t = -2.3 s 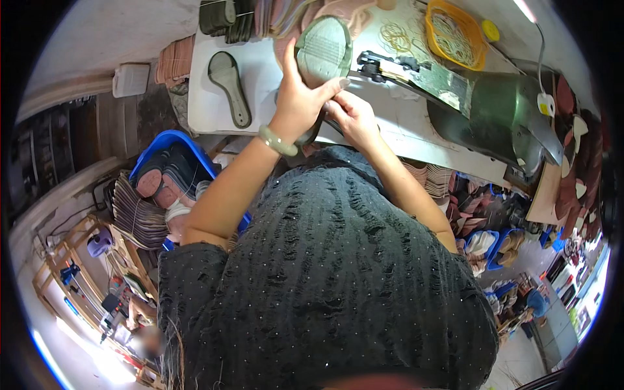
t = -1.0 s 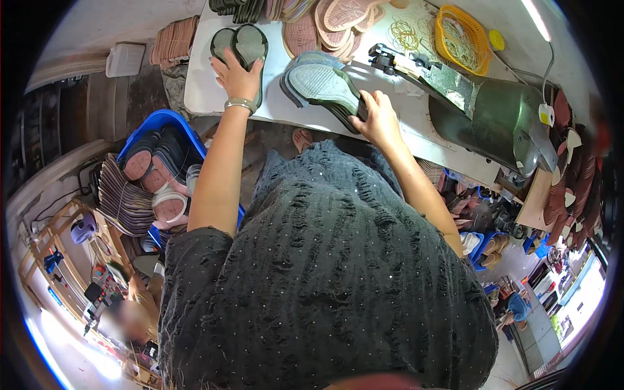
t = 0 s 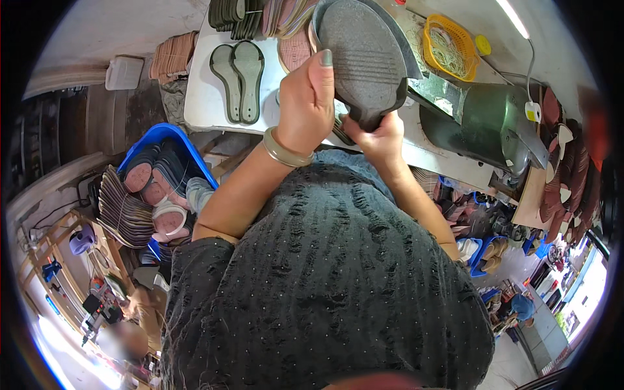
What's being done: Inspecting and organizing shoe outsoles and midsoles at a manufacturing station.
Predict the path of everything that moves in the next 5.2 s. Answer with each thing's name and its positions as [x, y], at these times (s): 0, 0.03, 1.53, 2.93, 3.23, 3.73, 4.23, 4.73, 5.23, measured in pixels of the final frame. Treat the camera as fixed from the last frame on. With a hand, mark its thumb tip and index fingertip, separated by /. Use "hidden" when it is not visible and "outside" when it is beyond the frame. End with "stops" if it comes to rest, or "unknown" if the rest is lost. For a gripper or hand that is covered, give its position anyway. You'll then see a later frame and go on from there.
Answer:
grey-green shoe sole with dark rim: [365, 70] [366, 71] [354, 116] [362, 93] [372, 89] [254, 80] [227, 81] stops
grey-green shoe sole with dark rim: hidden hidden hidden [353, 129] [353, 129] [321, 102] [321, 105] [329, 85] [350, 70]
left hand: [328, 62]/[336, 69] [334, 64]/[337, 69] [371, 115]/[365, 101] [377, 77]/[374, 59] [381, 64]/[364, 52] [253, 45]/[251, 48] [262, 88]/[251, 78] [273, 81]/[287, 70] [311, 55]/[329, 63]
right hand: [340, 121]/[358, 97] [344, 119]/[362, 93] [384, 124]/[375, 112] [361, 110]/[359, 112] [363, 111]/[360, 110] [340, 128]/[353, 99] [342, 129]/[345, 100] [335, 122]/[343, 92] [342, 114]/[355, 88]

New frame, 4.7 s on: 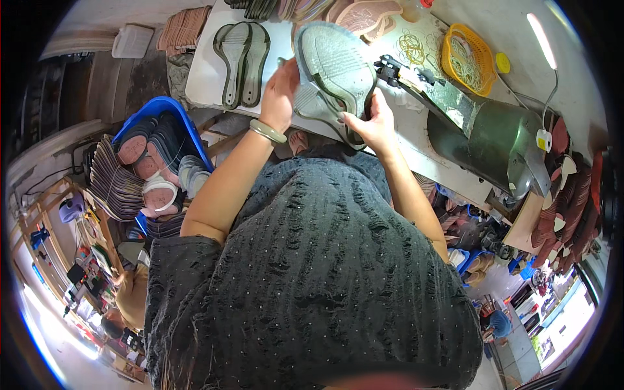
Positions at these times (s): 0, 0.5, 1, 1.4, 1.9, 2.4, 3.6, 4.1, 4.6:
grey-green shoe sole with dark rim: [341, 76] [369, 66] [434, 88] [418, 88] [391, 87] [405, 62] [399, 84] [252, 53] [244, 66]
grey-green shoe sole with dark rim: [317, 107] [317, 107] [317, 107] [317, 107] [317, 107] [317, 107] [317, 107] [307, 114] [301, 111]
left hand: [284, 64]/[300, 55] [328, 43]/[346, 54] [402, 68]/[412, 60] [394, 77]/[402, 69] [384, 86]/[381, 70] [398, 60]/[406, 53] [393, 55]/[376, 40] [260, 62]/[249, 43] [294, 91]/[295, 86]
right hand: [342, 116]/[355, 86] [351, 109]/[369, 84] [434, 102]/[433, 83] [411, 93]/[422, 86] [390, 110]/[380, 111] [393, 85]/[377, 88] [376, 101]/[371, 102] [326, 130]/[328, 115] [316, 131]/[321, 109]

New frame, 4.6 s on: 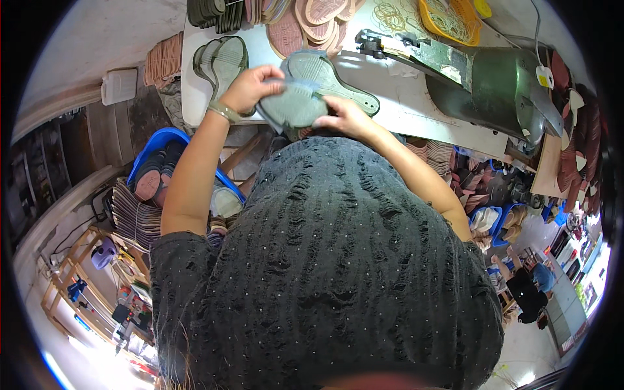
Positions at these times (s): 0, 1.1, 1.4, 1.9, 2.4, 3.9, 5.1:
grey-green shoe sole with dark rim: [297, 107] [328, 63] [342, 69] [382, 62] [383, 50] [362, 61] [358, 67]
left hand: [285, 90]/[285, 85] [275, 63]/[308, 56] [294, 45]/[348, 48] [348, 35]/[357, 50] [353, 37]/[375, 38] [373, 69]/[368, 48] [381, 47]/[375, 27]
right hand: [318, 122]/[317, 100] [333, 94]/[337, 65] [342, 101]/[340, 74] [361, 95]/[369, 74] [368, 93]/[370, 63] [383, 87]/[375, 86] [392, 56]/[381, 63]

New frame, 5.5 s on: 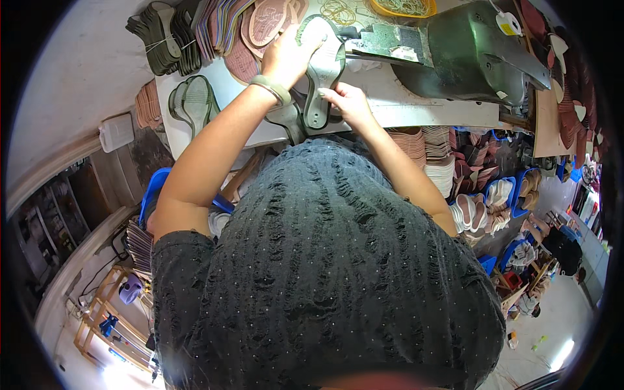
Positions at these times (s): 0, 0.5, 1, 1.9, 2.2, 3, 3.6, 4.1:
grey-green shoe sole with dark rim: [323, 68] [278, 69] [194, 114] stops
grey-green shoe sole with dark rim: [288, 117] [279, 114] [274, 112] [180, 136] [163, 164] [241, 115] [254, 104] [301, 100]
left hand: [322, 40]/[304, 30] [298, 76]/[253, 49] [251, 116]/[235, 105] [240, 88]/[241, 69] [199, 94]/[256, 76] [259, 99]/[270, 76] [268, 85]/[274, 70] [298, 92]/[303, 84]
right hand: [320, 92]/[325, 100] [287, 96]/[286, 96] [308, 142]/[305, 134] [276, 93]/[257, 90] [272, 114]/[269, 103] [299, 94]/[298, 75] [295, 97]/[297, 73] [330, 95]/[321, 68]

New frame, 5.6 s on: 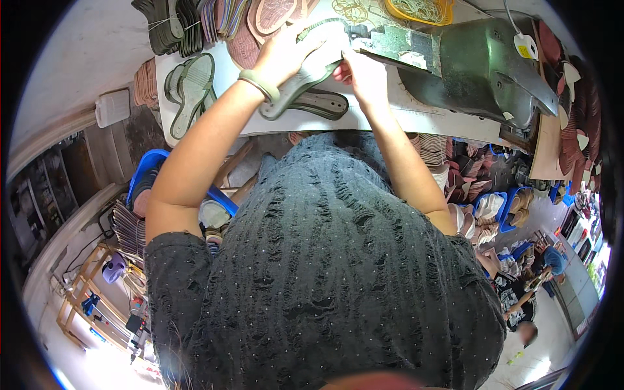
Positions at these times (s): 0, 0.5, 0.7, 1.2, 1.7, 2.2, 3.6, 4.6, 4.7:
grey-green shoe sole with dark rim: [307, 68] [315, 56] [290, 53] [191, 89] [186, 104] stops
grey-green shoe sole with dark rim: [317, 102] [317, 102] [307, 97] [288, 86] [298, 78] [281, 75] [271, 78] [332, 49] [330, 50]
left hand: [322, 41]/[317, 30] [326, 27]/[305, 20] [318, 42]/[278, 21] [215, 87]/[186, 65] [233, 94]/[220, 84] [242, 76]/[278, 71] [274, 74]/[283, 59] [338, 48]/[349, 28] [337, 46]/[344, 25]
right hand: [340, 54]/[333, 66] [329, 76]/[334, 87] [311, 75]/[310, 80] [315, 107]/[314, 79] [318, 103]/[317, 74] [286, 117]/[278, 103] [293, 76]/[294, 59] [338, 73]/[322, 78] [340, 72]/[322, 77]

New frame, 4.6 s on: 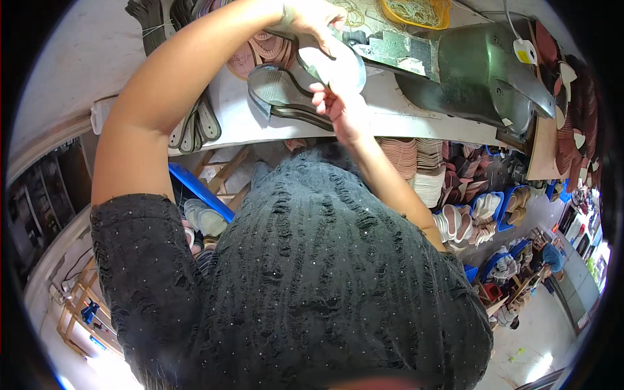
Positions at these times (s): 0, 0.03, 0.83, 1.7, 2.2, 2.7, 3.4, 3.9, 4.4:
grey-green shoe sole with dark rim: [324, 57] [322, 57] [291, 45] [312, 64] [192, 93] [185, 104] stops
grey-green shoe sole with dark rim: [288, 95] [288, 95] [288, 95] [286, 91] [285, 89] [265, 72] [288, 75] [298, 78] [297, 80]
left hand: [331, 55]/[341, 34] [329, 53]/[336, 30] [308, 37]/[312, 25] [310, 43]/[298, 27] [192, 75]/[177, 62] [224, 78]/[245, 62] [261, 79]/[283, 64] [278, 74]/[292, 62] [270, 77]/[286, 63]
right hand: [331, 81]/[315, 86] [333, 80]/[315, 86] [332, 46]/[322, 62] [311, 90]/[313, 89] [310, 114]/[310, 85] [266, 121]/[276, 84] [305, 104]/[311, 75] [333, 67]/[332, 56] [343, 62]/[331, 50]

